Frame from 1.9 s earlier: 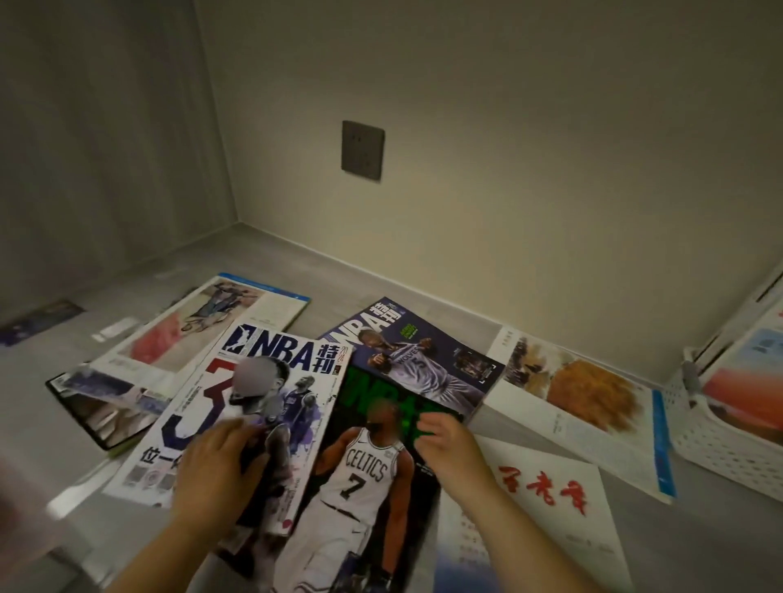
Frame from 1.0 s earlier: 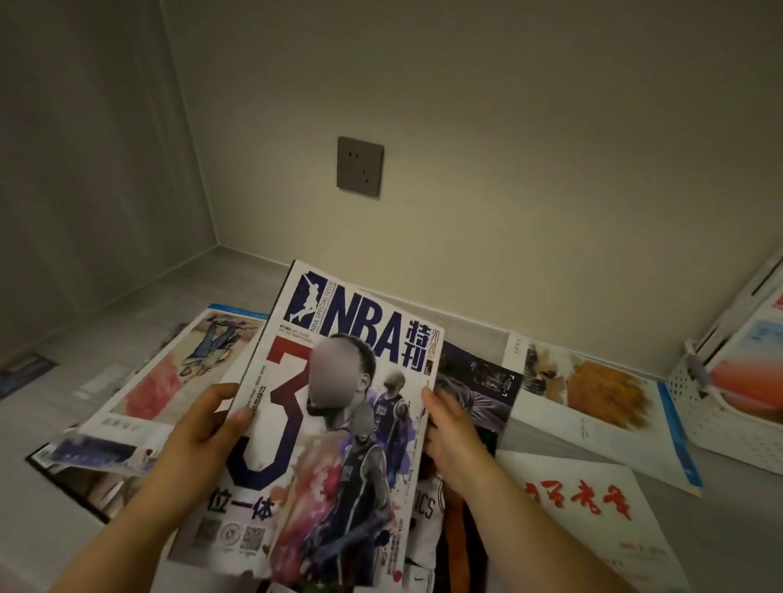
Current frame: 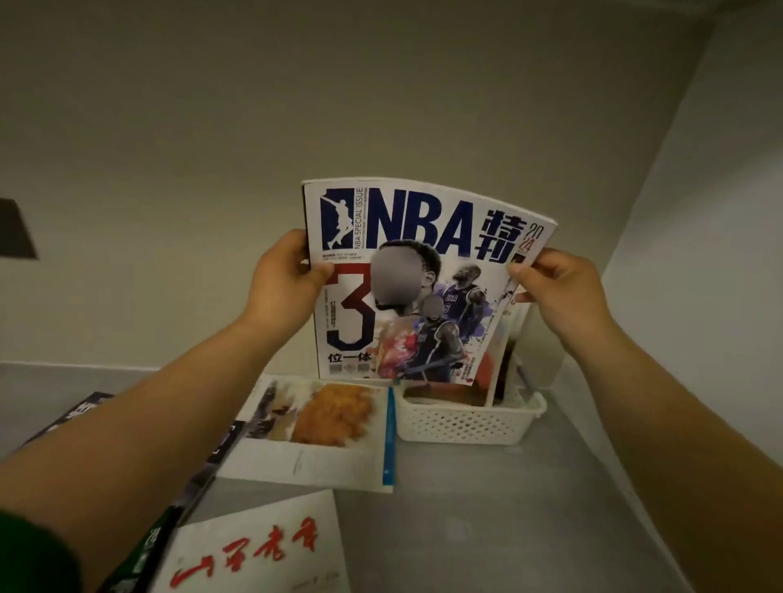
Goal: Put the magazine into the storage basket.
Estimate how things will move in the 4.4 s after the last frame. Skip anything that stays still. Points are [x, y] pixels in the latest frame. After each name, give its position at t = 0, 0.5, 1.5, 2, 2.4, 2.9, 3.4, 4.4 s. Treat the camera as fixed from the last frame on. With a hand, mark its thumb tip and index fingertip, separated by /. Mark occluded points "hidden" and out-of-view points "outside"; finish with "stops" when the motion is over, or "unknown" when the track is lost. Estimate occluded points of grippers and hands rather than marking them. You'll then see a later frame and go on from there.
white NBA magazine with large 3: [414, 287] [482, 306] [471, 336] [471, 334] [462, 333] stops
black and green Celtics NBA magazine: [147, 550] [147, 550] [147, 550] [147, 550] [147, 550] outside outside [145, 529]
left hand: [327, 256]/[326, 234] [425, 277]/[424, 267] [410, 352]/[396, 339] [414, 364]/[397, 338] [260, 498]/[275, 492] outside outside outside/[15, 535]
right hand: [507, 260]/[501, 242] [551, 292]/[551, 273] [524, 317]/[520, 304] [517, 334]/[533, 317] [497, 396]/[488, 393] outside/[129, 559] outside/[121, 566] [176, 445]/[159, 430]

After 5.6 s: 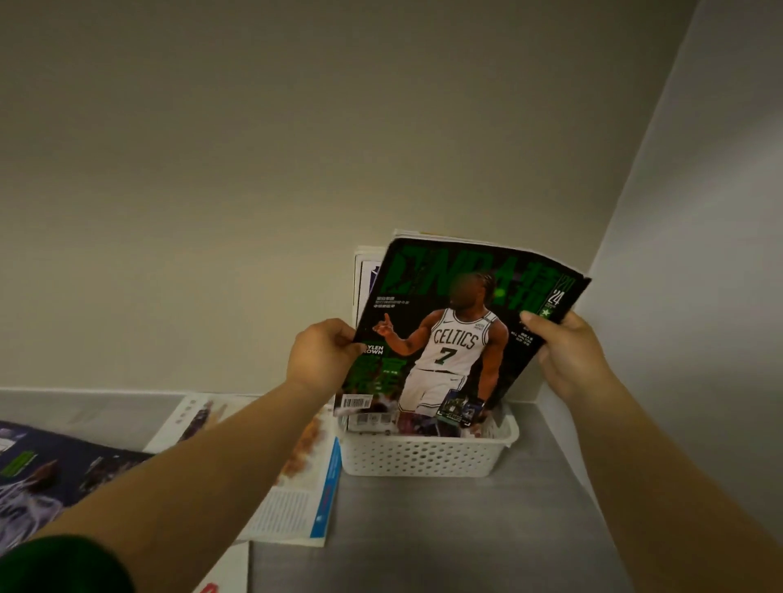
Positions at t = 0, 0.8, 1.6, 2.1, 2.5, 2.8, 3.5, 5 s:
black and green Celtics NBA magazine: [453, 336] [427, 358] [427, 352] stops
purple Wolves NBA magazine: [43, 479] [43, 479] [43, 479] [43, 479] [43, 479] [43, 479] [99, 485] [166, 508]
left hand: [359, 341]/[355, 342] [362, 353]/[355, 330] [375, 338]/[358, 301] [374, 331]/[365, 299] [275, 407]/[274, 380] outside outside/[2, 578] outside
right hand: [515, 317]/[518, 299] [481, 329]/[496, 305] [467, 342]/[477, 310] [466, 349]/[471, 316] [463, 381]/[477, 357] [316, 496]/[332, 452] outside [127, 570]/[131, 538]

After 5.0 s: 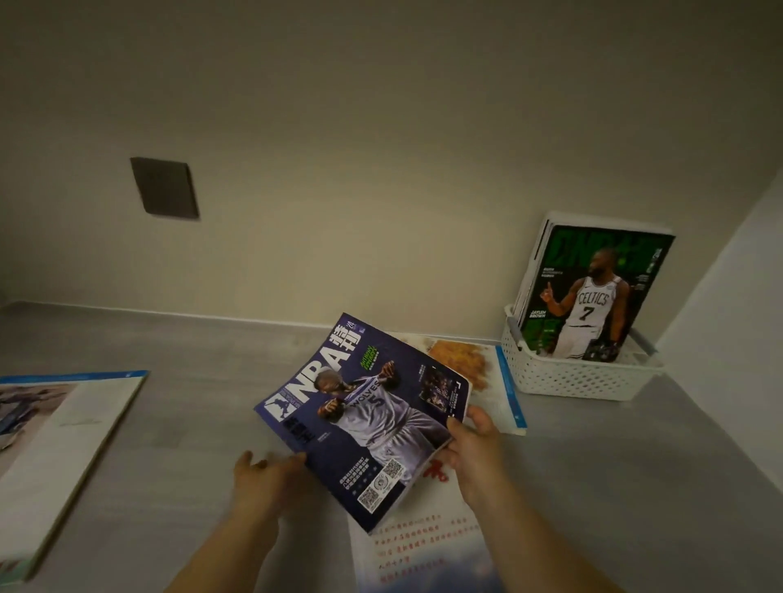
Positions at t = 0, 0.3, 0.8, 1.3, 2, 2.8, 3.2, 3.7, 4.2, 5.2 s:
purple Wolves NBA magazine: [367, 413] [472, 377] [569, 276] [614, 235] [584, 301] [590, 296] stops
magazine with orange tree painting: [471, 373] [471, 373] [471, 373] [471, 373] [471, 373] [471, 373] [431, 379] [431, 386] [436, 395] [446, 276]
left hand: [303, 455]/[260, 449] [415, 406]/[399, 387] [534, 303]/[519, 274] [573, 261]/[569, 239] [533, 304]/[525, 296] [473, 338]/[465, 339] [355, 395]/[353, 393] [399, 349]/[392, 347] [406, 364]/[389, 331] [379, 295]/[381, 296]
right hand: [444, 420]/[442, 402] [551, 403]/[554, 387] [650, 328]/[645, 303] [655, 305]/[649, 291] [620, 331]/[614, 326] [630, 338]/[632, 315] [484, 425]/[488, 401] [451, 443]/[464, 414] [449, 445]/[462, 413] [516, 336]/[494, 335]

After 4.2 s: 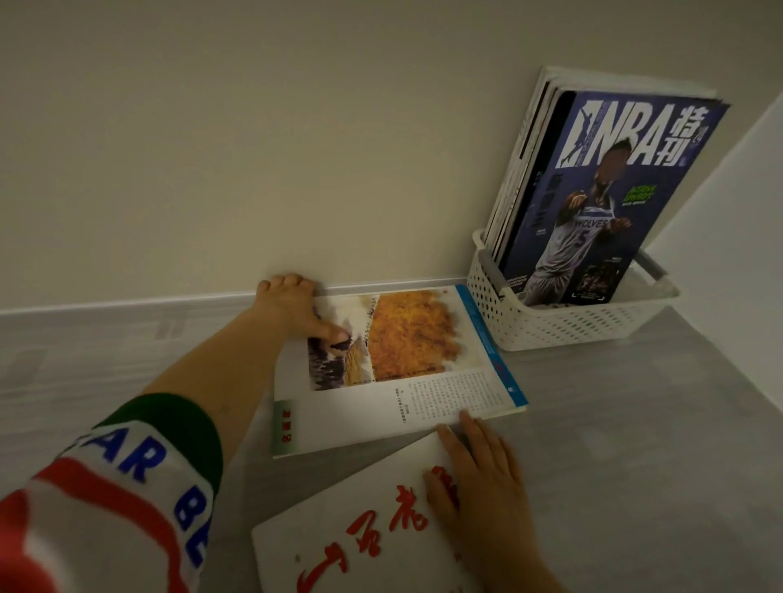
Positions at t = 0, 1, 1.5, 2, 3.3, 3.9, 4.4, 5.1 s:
magazine with orange tree painting: [391, 361] [402, 205] [699, 120] [671, 135] [630, 209] stops
magazine with red calligraphy title: [373, 538] [373, 538] [373, 538] [373, 538] [373, 538] [408, 591] [432, 581] [619, 232]
left hand: [346, 334]/[315, 285] [247, 280]/[250, 285] [560, 231]/[540, 199] [568, 186]/[567, 186] [531, 389]/[519, 380] outside outside [595, 316]/[576, 289]
right hand: [424, 460]/[436, 404] [537, 309]/[489, 301] [776, 185]/outside [724, 190]/[708, 172] [690, 347]/[687, 292] outside/[517, 545] outside/[540, 576] outside

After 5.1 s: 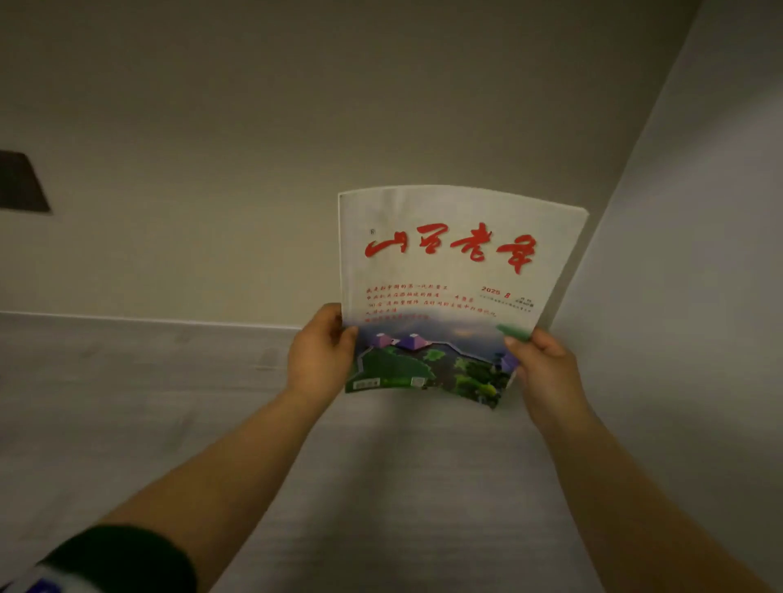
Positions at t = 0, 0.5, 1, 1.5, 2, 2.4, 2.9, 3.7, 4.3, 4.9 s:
magazine with red calligraphy title: [447, 300] [472, 274] [451, 300] [457, 298] [489, 289] stops
magazine with painting of two figures: outside outside outside outside outside outside outside outside [371, 307] [476, 281]
left hand: [350, 324]/[351, 312] [411, 283]/[411, 279] [412, 291]/[400, 273] [421, 303]/[404, 271] [198, 445]/[212, 434] outside outside outside [296, 307]/[297, 294] [411, 284]/[412, 285]
right hand: [503, 338]/[497, 315] [526, 294]/[523, 280] [506, 315]/[520, 298] [503, 311]/[513, 289] [365, 367]/[361, 366] [67, 474]/[88, 443] [5, 523]/[42, 497] [68, 397]/[102, 375] [430, 334]/[425, 319] [523, 310]/[522, 297]

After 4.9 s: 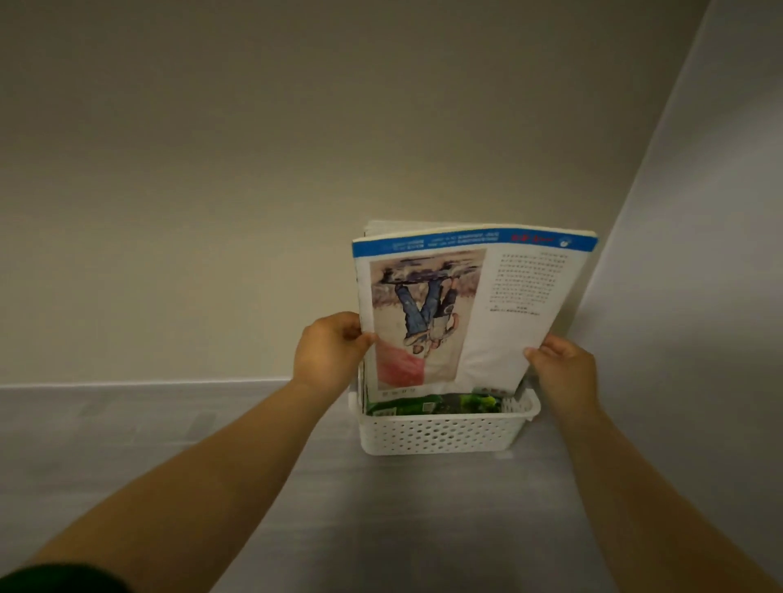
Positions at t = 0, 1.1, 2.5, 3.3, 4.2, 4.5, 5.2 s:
magazine with painting of two figures: [459, 315] [453, 254] stops
magazine with woman and pink title: hidden hidden outside outside [431, 312] [439, 338] [432, 338]
left hand: [369, 331]/[371, 331] [293, 412]/[305, 408] outside outside [332, 312]/[339, 305] [361, 334]/[366, 327] [356, 342]/[359, 343]
right hand: [524, 352]/[523, 331] [472, 393]/[483, 356] outside outside [494, 341]/[494, 333] [491, 356]/[488, 350] [462, 365]/[490, 327]

